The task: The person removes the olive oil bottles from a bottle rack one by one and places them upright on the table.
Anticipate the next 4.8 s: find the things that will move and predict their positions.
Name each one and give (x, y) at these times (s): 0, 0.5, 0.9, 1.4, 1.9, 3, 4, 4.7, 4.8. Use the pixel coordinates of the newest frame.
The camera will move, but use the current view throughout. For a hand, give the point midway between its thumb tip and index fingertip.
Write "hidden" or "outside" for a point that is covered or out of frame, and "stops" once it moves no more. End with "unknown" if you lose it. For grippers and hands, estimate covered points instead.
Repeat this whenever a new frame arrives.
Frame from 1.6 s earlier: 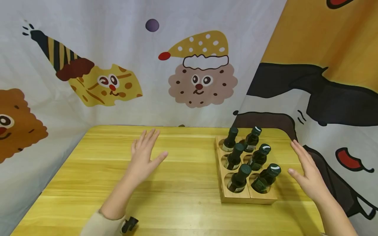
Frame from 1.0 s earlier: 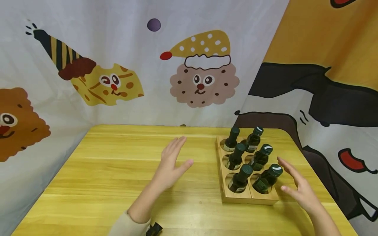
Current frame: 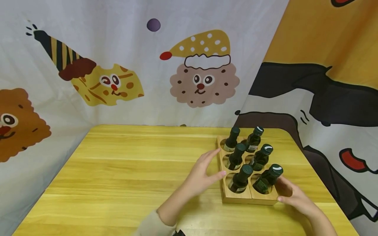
small dark olive oil bottle: (240, 180) (240, 180) (240, 180) (242, 180) (242, 180) (237, 169) (213, 140) (207, 134) (207, 134)
left hand: (225, 160) (237, 166) (245, 168) (250, 170) (250, 170) (245, 157) (220, 125) (212, 119) (212, 120)

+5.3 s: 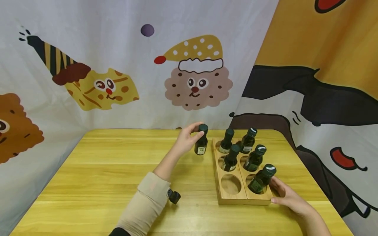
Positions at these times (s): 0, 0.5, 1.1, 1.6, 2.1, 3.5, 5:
small dark olive oil bottle: (201, 141) (201, 146) stops
left hand: (205, 128) (205, 134) (204, 137) (204, 135) (209, 129) (236, 149) (239, 144)

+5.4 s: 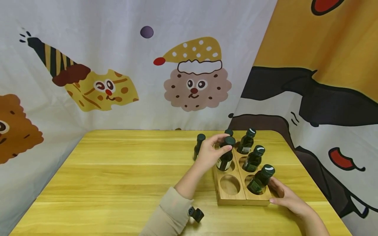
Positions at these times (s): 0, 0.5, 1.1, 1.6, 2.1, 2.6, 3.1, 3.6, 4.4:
small dark olive oil bottle: (225, 155) (213, 153) (198, 147) (188, 140) (186, 138) (185, 144) (185, 149) stops
left hand: (233, 141) (219, 139) (202, 134) (191, 126) (188, 124) (187, 132) (187, 137) (186, 138) (202, 131)

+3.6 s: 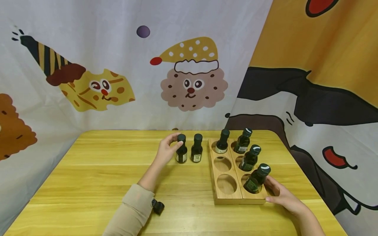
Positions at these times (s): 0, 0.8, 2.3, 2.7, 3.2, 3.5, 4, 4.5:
left hand: (183, 138) (199, 131) (227, 132) (228, 132) (229, 132) (230, 128) (232, 124) (232, 119)

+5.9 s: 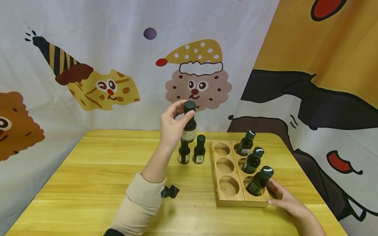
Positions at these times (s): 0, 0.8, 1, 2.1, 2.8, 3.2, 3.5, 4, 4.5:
small dark olive oil bottle: (189, 123) (169, 125) (166, 127) (167, 142) (167, 148) stops
left hand: (192, 106) (170, 108) (167, 111) (167, 130) (166, 136) (167, 139) (167, 139) (166, 134) (180, 132)

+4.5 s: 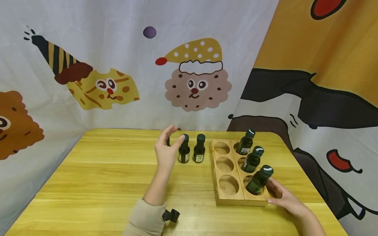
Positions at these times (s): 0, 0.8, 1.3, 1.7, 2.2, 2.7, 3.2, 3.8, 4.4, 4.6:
square green olive oil bottle: (259, 180) (259, 180) (259, 180) (259, 180) (261, 180) (262, 180) (262, 174) (254, 167) (239, 158) (234, 155)
left hand: (180, 131) (239, 153) (260, 166) (270, 171) (272, 171) (272, 171) (273, 164) (265, 155) (250, 145) (244, 143)

